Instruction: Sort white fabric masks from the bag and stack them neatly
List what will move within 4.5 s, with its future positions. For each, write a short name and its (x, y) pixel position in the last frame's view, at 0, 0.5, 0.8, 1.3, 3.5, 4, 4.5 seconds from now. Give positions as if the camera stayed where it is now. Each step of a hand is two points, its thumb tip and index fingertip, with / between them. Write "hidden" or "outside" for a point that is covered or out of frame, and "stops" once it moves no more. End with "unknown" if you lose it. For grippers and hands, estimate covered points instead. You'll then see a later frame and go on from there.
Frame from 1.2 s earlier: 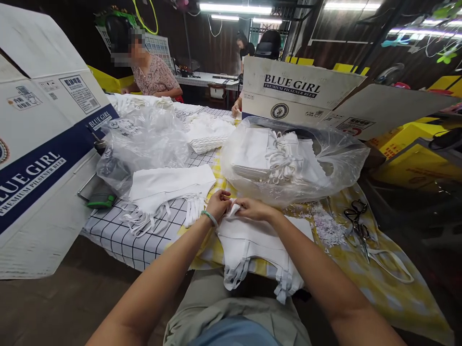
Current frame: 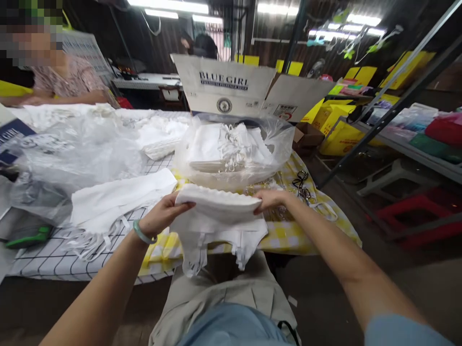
stack of white strapped fabric pieces: (219, 216) (220, 197) (222, 107) (245, 120) (196, 142) (195, 137) (208, 156)
left hand: (195, 207)/(198, 200) (156, 204)/(162, 182) (173, 87)/(168, 81) (217, 135)/(217, 135) unknown
right hand: (257, 215)/(253, 210) (295, 170)/(283, 163) (280, 59)/(273, 65) (258, 70)/(255, 68) (199, 122)/(197, 124) (195, 122)/(200, 122) (195, 121)/(202, 127)

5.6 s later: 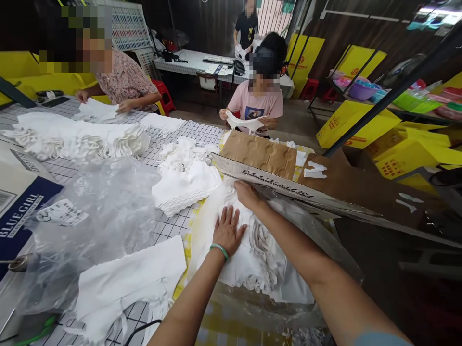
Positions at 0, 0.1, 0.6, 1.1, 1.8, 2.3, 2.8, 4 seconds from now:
stack of white strapped fabric pieces: (238, 242) (240, 245) (242, 248) (243, 241) (239, 230) stops
stack of white strapped fabric pieces: (131, 284) (131, 284) (131, 284) (131, 284) (131, 284) (131, 286) (122, 287) (118, 287)
left hand: (244, 225)/(238, 210) (246, 226)/(239, 210) (248, 227)/(243, 211) (254, 218)/(247, 200) (96, 319)/(97, 322) (90, 287)/(74, 287) (88, 286)/(81, 288) (107, 285)/(104, 263)
right hand: (239, 191)/(235, 191) (234, 196)/(230, 195) (230, 202)/(232, 190) (274, 227)/(270, 214) outside (163, 258)/(176, 247) (157, 268)/(166, 253) (147, 271)/(150, 268)

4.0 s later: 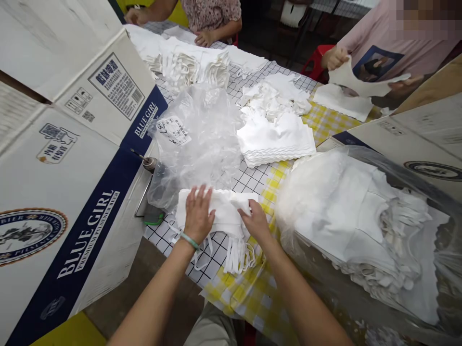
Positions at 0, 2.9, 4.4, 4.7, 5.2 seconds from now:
stack of white strapped fabric pieces: (220, 213) (425, 270) (404, 247) (437, 265) (417, 254)
left hand: (211, 207)/(211, 188) outside/(446, 212) (415, 221)/(394, 191) (413, 218)/(396, 192) (430, 301)/(460, 299)
right hand: (242, 210)/(243, 208) outside (400, 216)/(400, 198) outside outside/(455, 261)

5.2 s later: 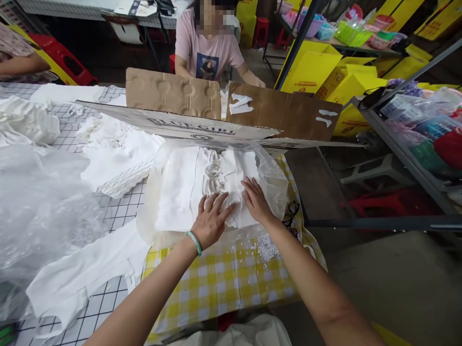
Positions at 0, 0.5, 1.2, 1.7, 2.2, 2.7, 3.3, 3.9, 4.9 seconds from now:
stack of white strapped fabric pieces: (238, 187) (239, 185) (237, 187) (237, 187) (237, 187) (242, 180) (250, 179) stops
white strapped fabric piece: (85, 274) (85, 274) (85, 274) (85, 274) (85, 274) (85, 274) (85, 274) (94, 267) outside
left hand: (223, 218)/(233, 206) (217, 218)/(220, 219) (205, 209)/(202, 210) (203, 221)/(204, 218) (200, 211)/(195, 219) (210, 176)/(206, 162) (132, 238)/(121, 225) (44, 285)/(39, 292) unknown
right hand: (243, 193)/(240, 182) (241, 188)/(239, 179) (241, 190)/(239, 178) (242, 190)/(239, 178) (242, 190)/(239, 179) (211, 170)/(206, 159) (172, 213)/(169, 206) (125, 236)/(136, 224) outside

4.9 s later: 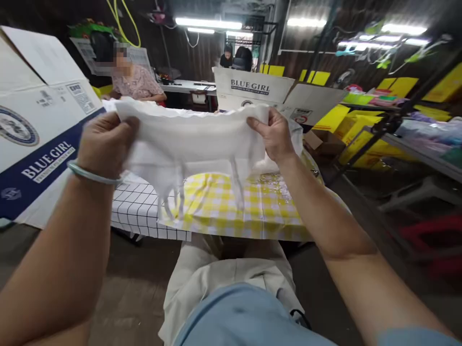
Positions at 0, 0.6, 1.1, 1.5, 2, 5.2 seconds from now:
white strapped fabric piece: (193, 144) (236, 195) (237, 192) (237, 193) (225, 184) (225, 184)
left hand: (141, 120)/(143, 113) (215, 181)/(213, 182) (215, 177)/(213, 174) (221, 186)/(219, 177) (204, 173)/(202, 166) (158, 197)/(146, 202)
right hand: (247, 116)/(249, 112) (265, 187)/(265, 181) (267, 187)/(267, 178) (256, 192)/(261, 183) (227, 176)/(227, 176) (149, 154)/(150, 169)

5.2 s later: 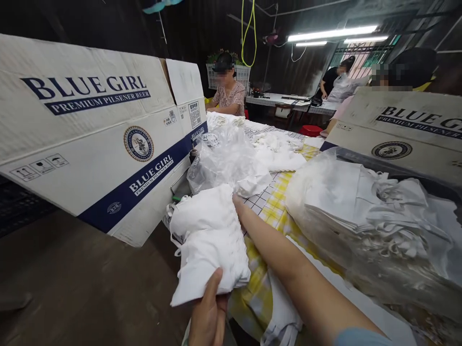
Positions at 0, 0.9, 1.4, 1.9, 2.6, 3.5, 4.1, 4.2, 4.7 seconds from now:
pile of white strapped fabric pieces: (209, 240) (223, 208) stops
white strapped fabric piece: hidden (235, 207) (236, 211) (236, 211) outside (335, 317) (334, 310) (331, 309) (344, 326)
left hand: (221, 266)/(206, 252) (218, 200)/(217, 195) (213, 192)/(210, 189) (216, 190)/(213, 189) (275, 249)/(273, 228) (294, 245)/(291, 243) (317, 276)/(309, 246) unknown
right hand: (228, 184)/(222, 200) (272, 199)/(270, 196) (270, 219)/(276, 219) (270, 219)/(270, 219) unknown

